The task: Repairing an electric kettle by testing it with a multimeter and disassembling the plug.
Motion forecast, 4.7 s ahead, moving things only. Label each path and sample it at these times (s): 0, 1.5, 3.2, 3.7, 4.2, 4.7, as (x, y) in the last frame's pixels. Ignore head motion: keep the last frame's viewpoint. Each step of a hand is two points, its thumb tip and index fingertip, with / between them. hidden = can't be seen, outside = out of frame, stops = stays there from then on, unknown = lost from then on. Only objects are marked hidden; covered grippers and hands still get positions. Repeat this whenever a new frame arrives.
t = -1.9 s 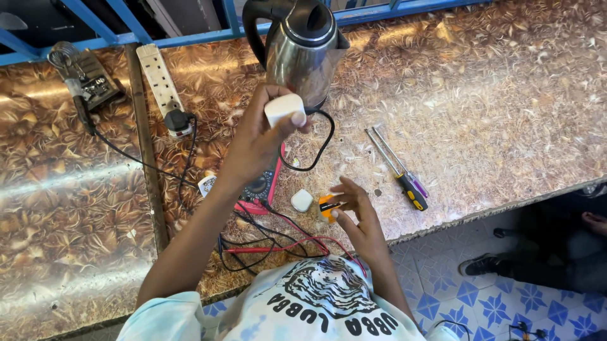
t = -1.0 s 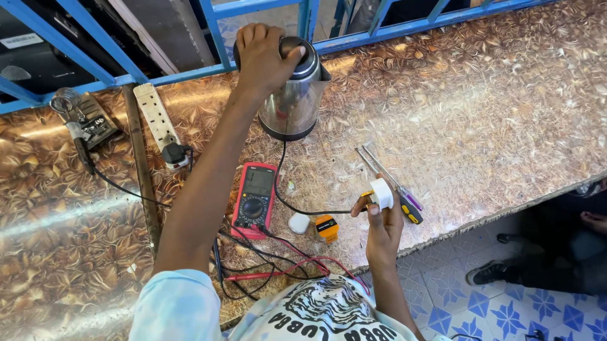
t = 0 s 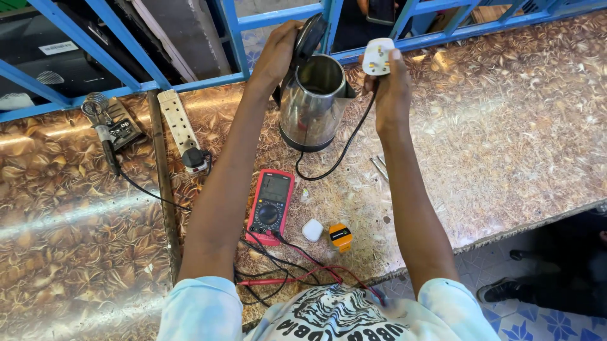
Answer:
steel electric kettle with black lid: (311, 97) (310, 102) (312, 132) stops
white kettle plug on black cord: (378, 57) (315, 77) hidden hidden hidden hidden
small orange and black packet: (340, 237) (340, 237) (340, 237) (342, 233) (386, 249) (379, 224)
left hand: (296, 21)/(314, 36) (307, 33)/(319, 39) unknown
right hand: (395, 52)/(374, 50) (333, 78)/(337, 61) (412, 210)/(405, 209) (340, 249)/(345, 221) (406, 243)/(391, 232) (365, 253)/(370, 233)

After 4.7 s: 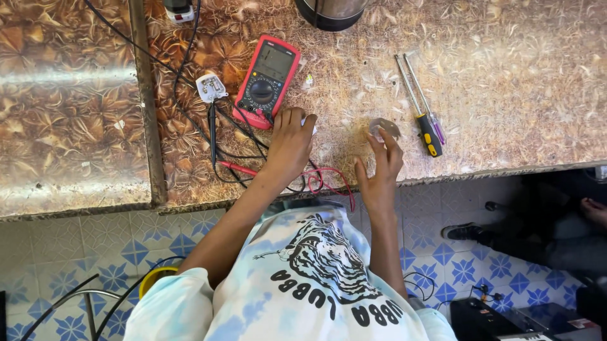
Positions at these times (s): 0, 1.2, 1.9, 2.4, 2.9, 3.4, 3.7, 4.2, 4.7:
white plug cover: (311, 125) (304, 131) hidden hidden hidden hidden hidden hidden (317, 112)
open white plug base with terminals: (211, 87) (198, 59) (321, 113) (320, 117) (322, 116) (309, 113) (331, 110) (328, 120) (297, 160)
left hand: (308, 139)/(313, 120) (187, 60)/(181, 55) (299, 111)/(306, 102) (301, 114)/(302, 106) (305, 116)/(304, 105) (296, 111)/(293, 103) (314, 115)/(313, 107) (314, 121)/(313, 113) (302, 165)/(300, 160)
right hand: (359, 157)/(371, 136) (307, 144)/(301, 120) (336, 123)/(343, 105) (332, 129)/(340, 125) (330, 131)/(336, 135) (322, 134)/(324, 130) (318, 132)/(316, 133) (347, 127)/(345, 109) (310, 157)/(305, 143)

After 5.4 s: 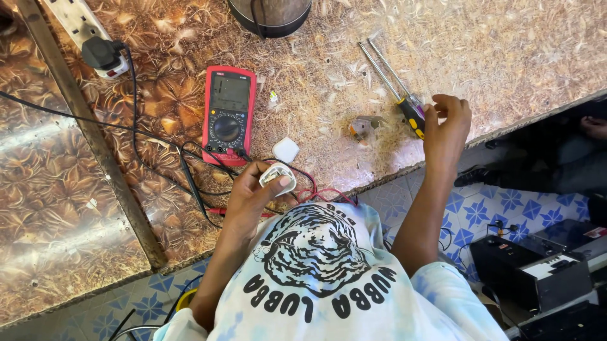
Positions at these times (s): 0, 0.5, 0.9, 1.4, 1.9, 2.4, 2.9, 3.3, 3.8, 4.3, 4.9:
open white plug base with terminals: (278, 178) (269, 173) (269, 165) (278, 165) (278, 161) (282, 159) stops
purple-handled screwdriver: (403, 87) (430, 78) (369, 127) (369, 129) (361, 127) (362, 138) (359, 143) (362, 145) stops
left hand: (288, 182)/(281, 177) (280, 172)/(282, 158) (278, 164)/(281, 151) (268, 138)/(287, 151) (270, 134)/(285, 139) (274, 133)/(273, 111) (272, 134)/(279, 115) stops
right hand: (425, 108)/(431, 101) (442, 94)/(453, 92) (402, 127)/(400, 125) (398, 130)/(397, 128) (387, 130)/(386, 127) (398, 146)/(400, 141) (397, 150)/(397, 145) (403, 153)/(402, 147) (402, 152)/(401, 147) (389, 160)/(389, 154) (393, 158)/(392, 151)

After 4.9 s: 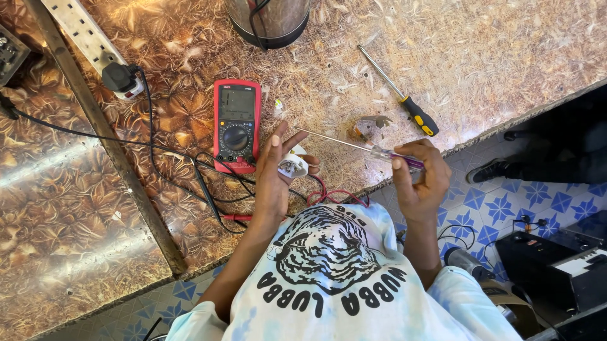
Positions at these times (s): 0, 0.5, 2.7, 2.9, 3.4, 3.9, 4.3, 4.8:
open white plug base with terminals: (292, 167) (290, 157) (285, 130) (298, 128) (309, 135) (314, 135) stops
purple-handled screwdriver: (366, 150) (388, 145) (469, 166) (478, 162) (480, 180) (448, 177) (442, 174) (439, 174)
left hand: (277, 142)/(286, 125) (294, 158)/(298, 137) (288, 120)/(287, 118) (306, 123)/(299, 120) (317, 124)/(319, 121) (317, 129)/(326, 121) stops
right hand: (398, 158)/(398, 152) (426, 158)/(426, 152) (494, 179)/(493, 164) (513, 179)/(503, 165) (536, 197)/(543, 184) (493, 202)/(509, 185) (486, 201)/(504, 183) (479, 197)/(496, 182)

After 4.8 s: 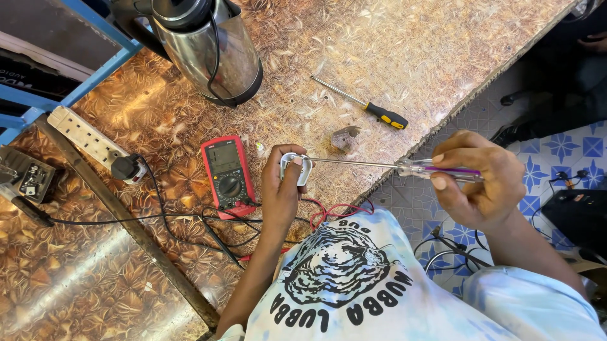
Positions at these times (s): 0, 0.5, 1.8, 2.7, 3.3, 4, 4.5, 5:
purple-handled screwdriver: (398, 167) (392, 171) (387, 176) (372, 171) (356, 167) (346, 168) (349, 162) (358, 164)
left hand: (297, 160)/(305, 154) (300, 164)/(309, 157) (306, 167)/(313, 157) (304, 170)/(314, 163) (296, 167)/(304, 159) (288, 168)/(297, 159) (292, 170)/(301, 161) (287, 171)/(296, 160)
right hand: (437, 176)/(447, 158) (423, 182)/(427, 167) (411, 190)/(425, 175) (384, 193)/(381, 162) (402, 171)/(363, 167) (373, 187)/(358, 178) (386, 168)/(363, 162) (376, 179)/(376, 160)

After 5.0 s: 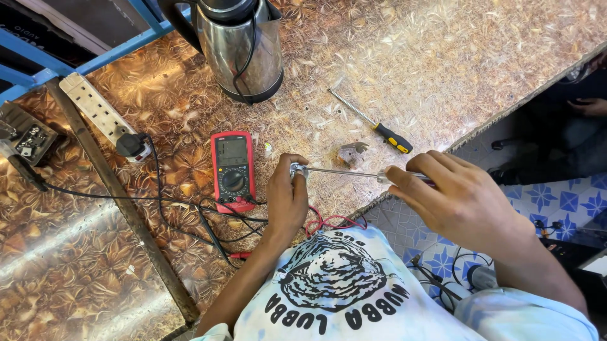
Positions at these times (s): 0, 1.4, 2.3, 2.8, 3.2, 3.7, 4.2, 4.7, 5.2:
purple-handled screwdriver: (374, 175) (360, 189) (370, 188) (361, 191) (371, 185) (368, 189) (370, 184) (373, 180) (373, 176)
right hand: (388, 191)/(392, 173) (376, 206)/(369, 196) (387, 200)/(380, 193) (385, 207)/(382, 207) (388, 194)/(378, 188) (385, 203)/(390, 190) (391, 201)/(396, 183) (402, 195)/(402, 177) (396, 184)/(398, 168)

